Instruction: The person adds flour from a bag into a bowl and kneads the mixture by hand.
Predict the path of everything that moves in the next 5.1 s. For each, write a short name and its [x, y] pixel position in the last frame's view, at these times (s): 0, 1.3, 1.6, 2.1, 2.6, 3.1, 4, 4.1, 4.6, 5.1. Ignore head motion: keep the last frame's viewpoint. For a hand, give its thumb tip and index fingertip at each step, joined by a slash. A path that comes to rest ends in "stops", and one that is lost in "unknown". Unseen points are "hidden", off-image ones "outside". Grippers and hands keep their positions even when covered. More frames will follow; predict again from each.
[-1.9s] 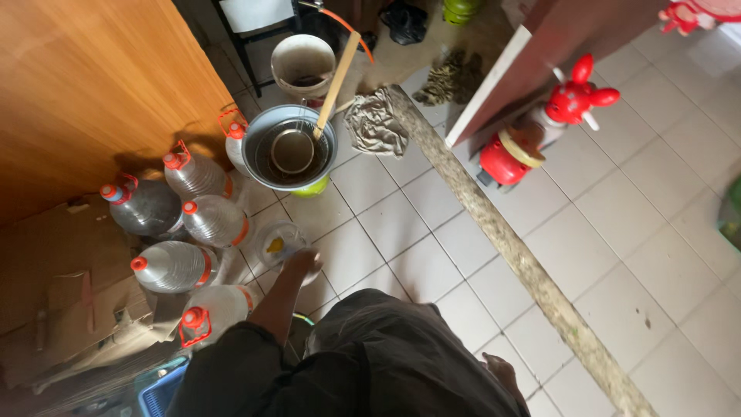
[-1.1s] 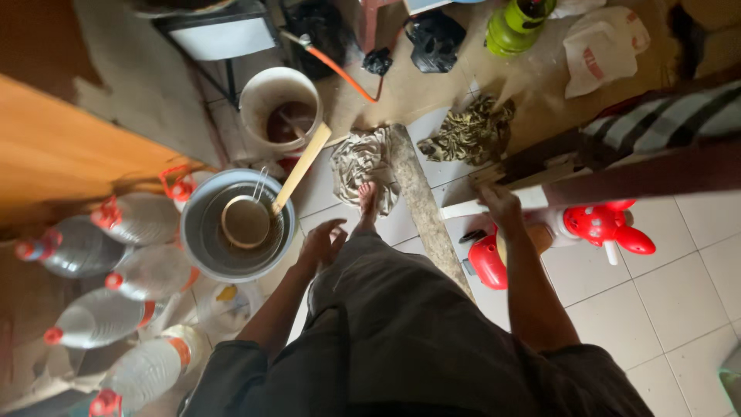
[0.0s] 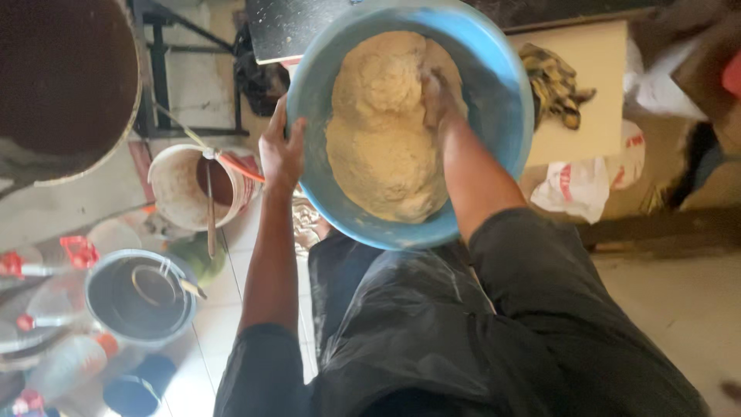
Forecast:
large blue plastic basin: [410, 122] [406, 117] [390, 128] [363, 128] [372, 131] [374, 133] [372, 117] [375, 120] [346, 134] [330, 136]
flour and dough mixture: [391, 127] [388, 116] [381, 124] [359, 129] stops
small light blue colander: hidden hidden hidden outside outside outside [379, 102] [391, 88] outside hidden
pale crumbly lump of dough: hidden hidden hidden outside outside outside [380, 132] [396, 155] stops
left hand: [303, 126]/[290, 99] [304, 138]/[297, 140] [297, 142]/[287, 143] [320, 195]/[319, 201] [330, 201]/[326, 209] [329, 207]/[329, 215] [314, 211]/[314, 214] [313, 209]/[314, 214] [309, 233]/[305, 233] [299, 231]/[292, 231]
right hand: [412, 69]/[412, 72] [452, 77]/[441, 91] [435, 124]/[438, 112] outside outside outside [408, 107]/[412, 99] [426, 90]/[413, 65] [523, 2]/outside [551, 21]/[555, 11]

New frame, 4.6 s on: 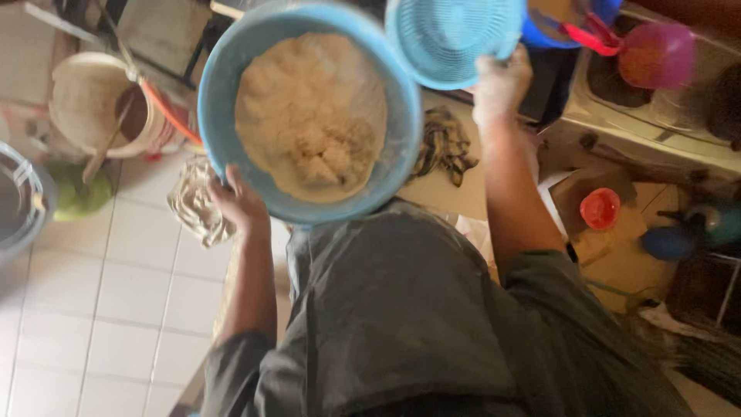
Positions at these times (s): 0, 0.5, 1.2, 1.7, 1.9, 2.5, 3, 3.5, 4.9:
large blue plastic basin: [309, 112] [298, 104] [315, 51] [317, 67] stops
white flour sack with red print: [472, 236] [472, 236] [472, 236] [472, 236] [472, 236] [515, 252] [492, 251] [497, 256] [500, 272]
left hand: [231, 170]/[226, 171] [222, 157]/[215, 159] [240, 112]/[198, 107] [455, 224]/[464, 206] [465, 272]/[478, 258] [451, 253]/[474, 238] [456, 224]/[470, 239] [475, 238]/[476, 233] [506, 240]/[511, 229]
right hand: [484, 57]/[496, 41] [499, 89]/[503, 81] [430, 145]/[435, 129] [473, 275]/[471, 279] [453, 262]/[445, 265] [483, 261]/[490, 265] [460, 246]/[473, 254] [497, 283]/[504, 286] [533, 272]/[536, 272]

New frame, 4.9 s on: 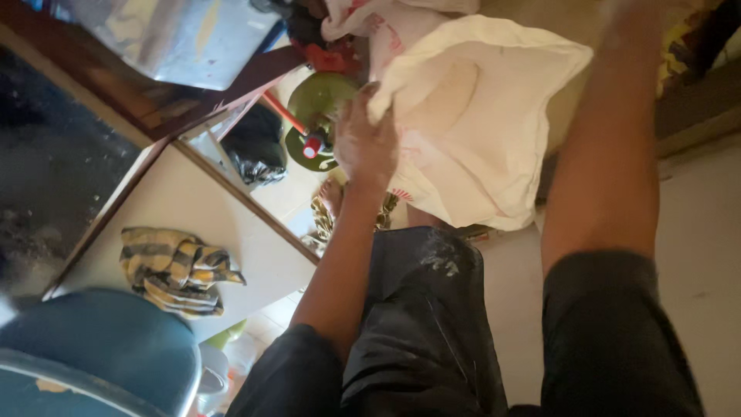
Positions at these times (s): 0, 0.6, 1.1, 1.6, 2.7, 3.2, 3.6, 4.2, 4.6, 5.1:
large blue plastic basin: [95, 361] [95, 361] [95, 361] [95, 361] [95, 361] [95, 361] outside [229, 392] [204, 410] outside
white flour sack with red print: [469, 122] [481, 116] [415, 73] [381, 77] [418, 174] [395, 188] stops
red plastic scoop: hidden hidden hidden hidden [467, 180] [510, 274] [226, 344] outside [280, 232] [494, 107]
left hand: [391, 103]/[369, 90] [429, 112]/[427, 101] [373, 102]/[380, 91] [344, 97]/[364, 101] [363, 125]/[338, 117] [305, 323]/[258, 273] outside outside outside outside
right hand: [501, 9]/outside [420, 70]/[441, 47] [400, 40]/[407, 26] [386, 83]/[389, 70] [481, 171]/[473, 150] [551, 294]/[538, 277] [235, 371]/[228, 320] outside [307, 236]/[291, 198] [473, 94]/[499, 45]

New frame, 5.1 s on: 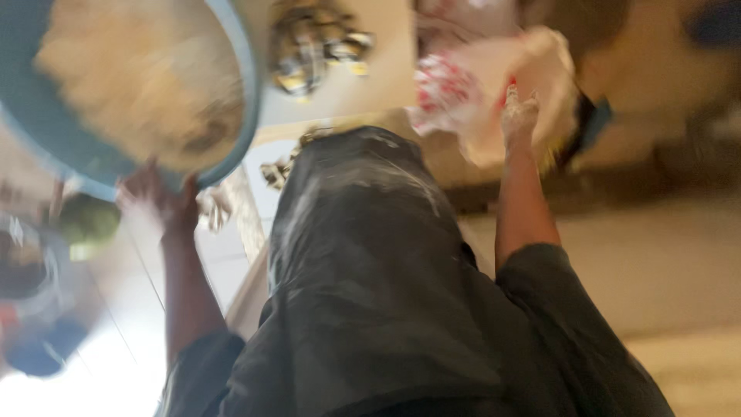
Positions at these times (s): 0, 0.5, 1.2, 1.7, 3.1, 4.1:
large blue plastic basin: [122, 72] [176, 97] [86, 101] stops
flour and dough mixture: [139, 75] [181, 109] [192, 89] [145, 100] [197, 86] [192, 89]
left hand: [197, 173]/[155, 158] [235, 166]/[183, 152] [209, 89]/[214, 96] [171, 110]/[180, 101] [183, 97]/[202, 116] [173, 75]/[197, 81]
right hand: [515, 81]/[535, 76] [210, 102]/[207, 63] [228, 50]/[229, 79] [195, 54]/[199, 53] [227, 39]/[241, 60] [212, 51]/[212, 67]

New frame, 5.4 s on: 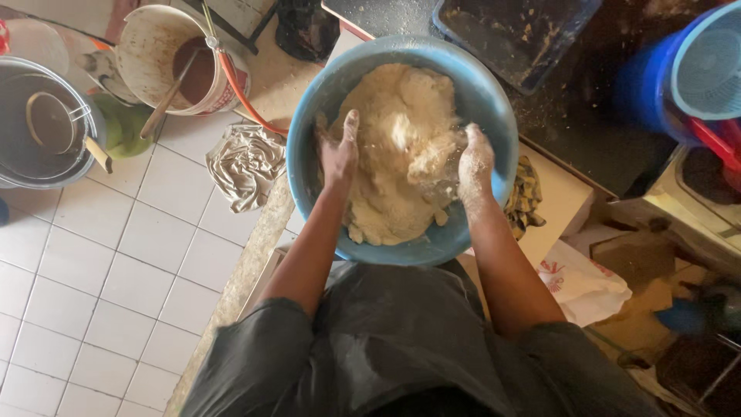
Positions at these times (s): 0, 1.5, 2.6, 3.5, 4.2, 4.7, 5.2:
flour and dough mixture: [394, 151] [390, 158] [392, 166] [397, 152] [396, 139] [398, 135] [401, 141]
left hand: [359, 117]/[321, 113] [366, 116]/[360, 116] [374, 133]/[358, 135] [375, 155]/[349, 159] [381, 156]/[356, 151] [384, 153]/[353, 133] [394, 186]/[388, 150]
right hand: [462, 128]/[460, 125] [445, 121]/[436, 119] [423, 136]/[396, 134] [465, 125]/[446, 130] [444, 132]/[417, 139] [471, 140]/[446, 140] [442, 150]/[412, 150]

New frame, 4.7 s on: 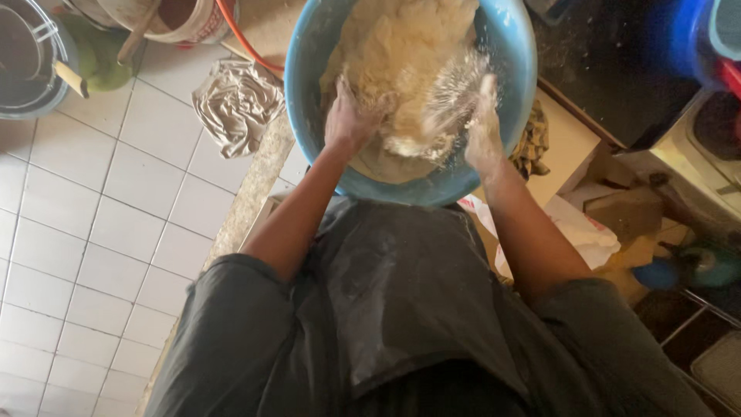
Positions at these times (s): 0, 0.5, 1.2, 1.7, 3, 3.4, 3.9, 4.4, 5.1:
flour and dough mixture: [403, 81] [406, 88] [404, 93] [400, 95] [397, 103] [394, 101] [397, 94] [396, 105] [393, 107]
left hand: [387, 101]/[353, 78] [397, 137]/[392, 99] [402, 161]/[393, 134] [390, 127]/[391, 128] [350, 65]/[335, 58] [388, 82]/[384, 96] [388, 33]/[372, 32] [357, 53]/[332, 55] [362, 41]/[340, 56]
right hand: [483, 89]/[455, 91] [451, 99]/[417, 99] [438, 117]/[408, 120] unknown

